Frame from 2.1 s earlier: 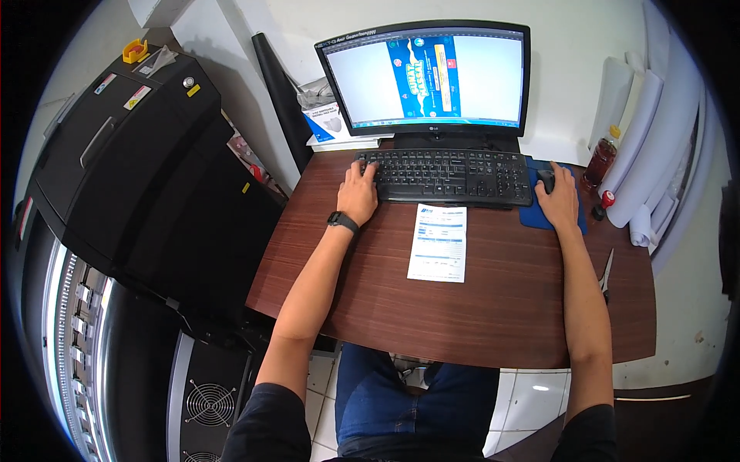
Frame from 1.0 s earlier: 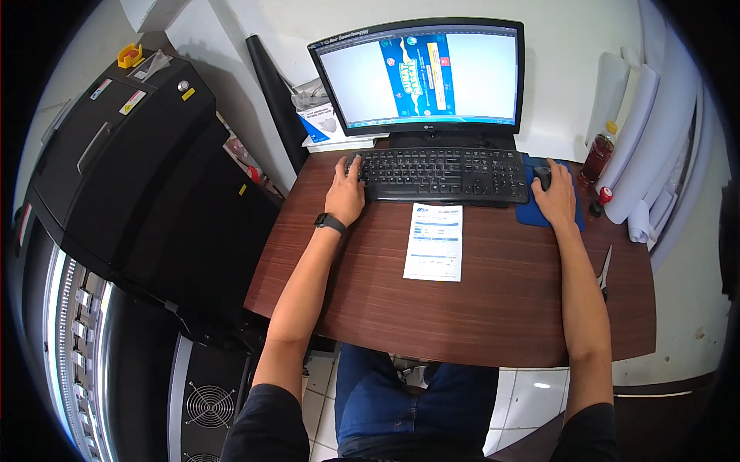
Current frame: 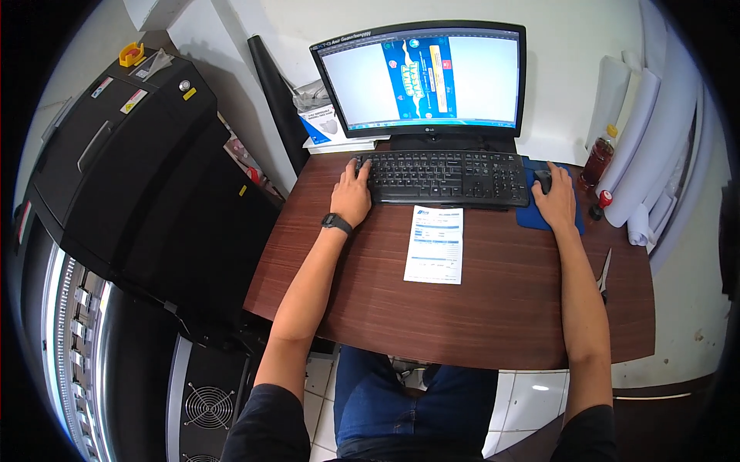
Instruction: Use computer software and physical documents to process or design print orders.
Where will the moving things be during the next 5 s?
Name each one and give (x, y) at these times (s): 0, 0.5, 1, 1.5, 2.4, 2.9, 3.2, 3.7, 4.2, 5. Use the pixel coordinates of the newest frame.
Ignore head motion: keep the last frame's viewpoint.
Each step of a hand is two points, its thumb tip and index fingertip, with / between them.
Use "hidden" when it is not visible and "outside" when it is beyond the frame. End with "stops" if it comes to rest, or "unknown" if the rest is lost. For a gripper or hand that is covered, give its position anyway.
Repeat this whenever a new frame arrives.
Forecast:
left hand: (361, 187)/(366, 163) (361, 186)/(366, 166) (360, 187)/(355, 165) (357, 188)/(351, 167) (344, 190)/(347, 169) (349, 189)/(349, 169) (353, 189)/(352, 169) (384, 183)/(372, 170) (397, 187)/(376, 166) (408, 194)/(384, 169)

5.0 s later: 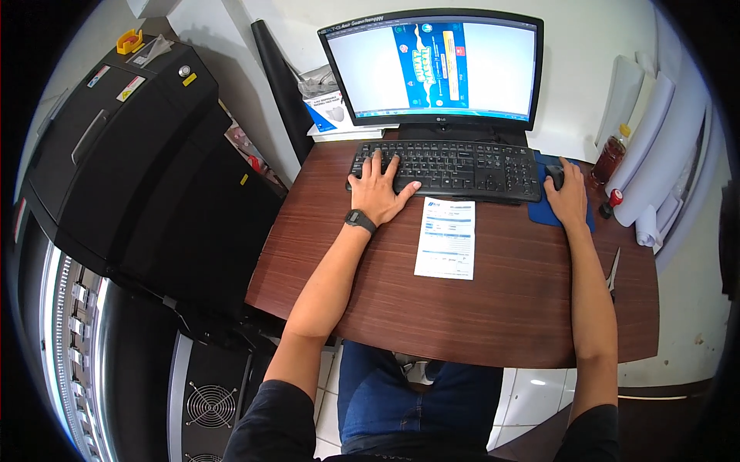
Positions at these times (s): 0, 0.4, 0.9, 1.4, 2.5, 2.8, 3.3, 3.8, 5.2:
left hand: (417, 185)/(392, 158) (417, 183)/(388, 151) (403, 157)/(372, 135) (404, 151)/(368, 137) (418, 158)/(375, 141) (426, 155)/(379, 138) (423, 154)/(376, 139) (387, 178)/(367, 158) (385, 178)/(372, 160)

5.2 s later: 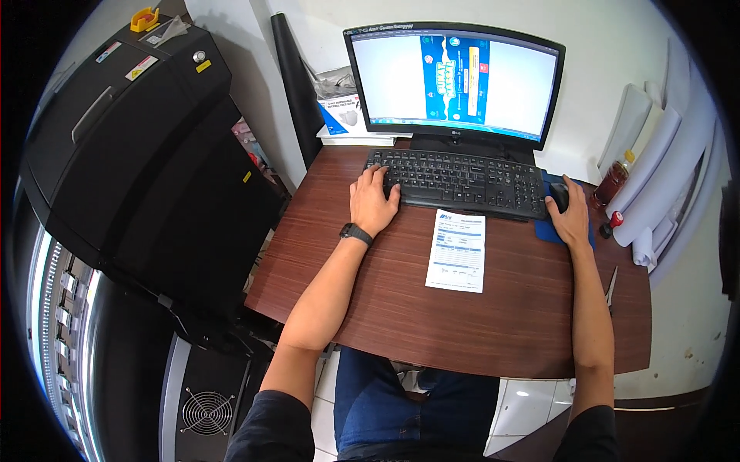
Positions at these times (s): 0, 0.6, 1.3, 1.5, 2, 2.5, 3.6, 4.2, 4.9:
left hand: (395, 186)/(383, 168) (395, 186)/(383, 168) (387, 186)/(379, 167) (385, 185)/(379, 165) (380, 182)/(374, 162) (380, 183)/(380, 165) (396, 184)/(391, 167) (409, 194)/(408, 178) (423, 193)/(420, 175)

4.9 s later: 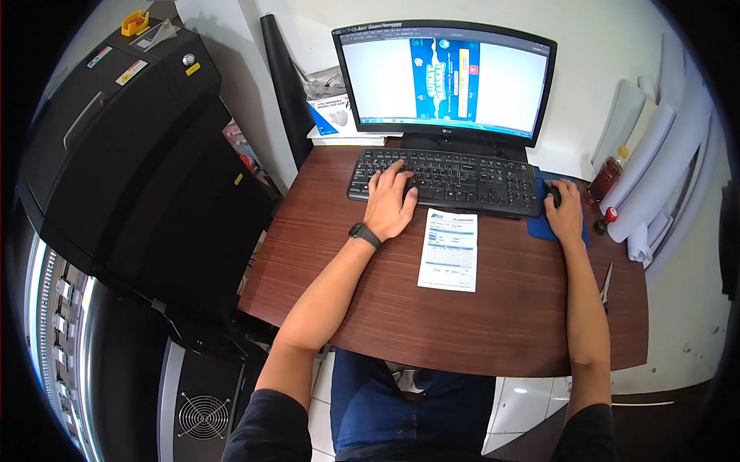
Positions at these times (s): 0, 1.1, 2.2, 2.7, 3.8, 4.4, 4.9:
left hand: (414, 192)/(411, 175) (395, 180)/(381, 165) (408, 185)/(384, 160) (404, 182)/(377, 159) (414, 192)/(388, 165) stops

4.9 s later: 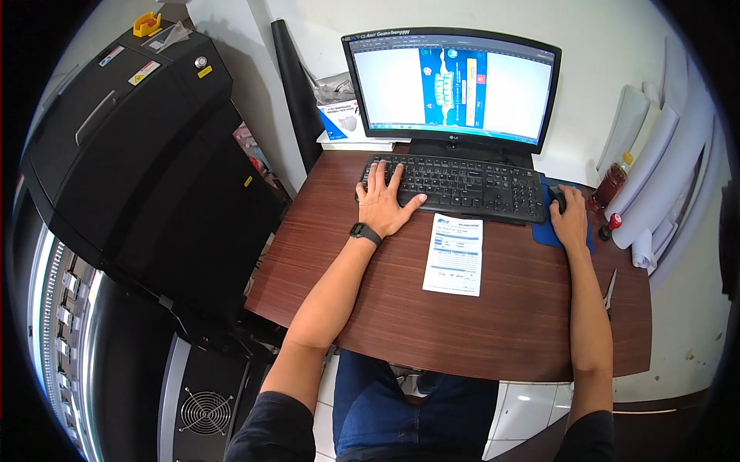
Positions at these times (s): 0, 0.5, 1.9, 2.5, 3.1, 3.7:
left hand: (424, 198)/(399, 167) (424, 198)/(398, 169) (379, 190)/(396, 168) (379, 190)/(380, 166) (383, 196)/(409, 171) (380, 198)/(409, 167)

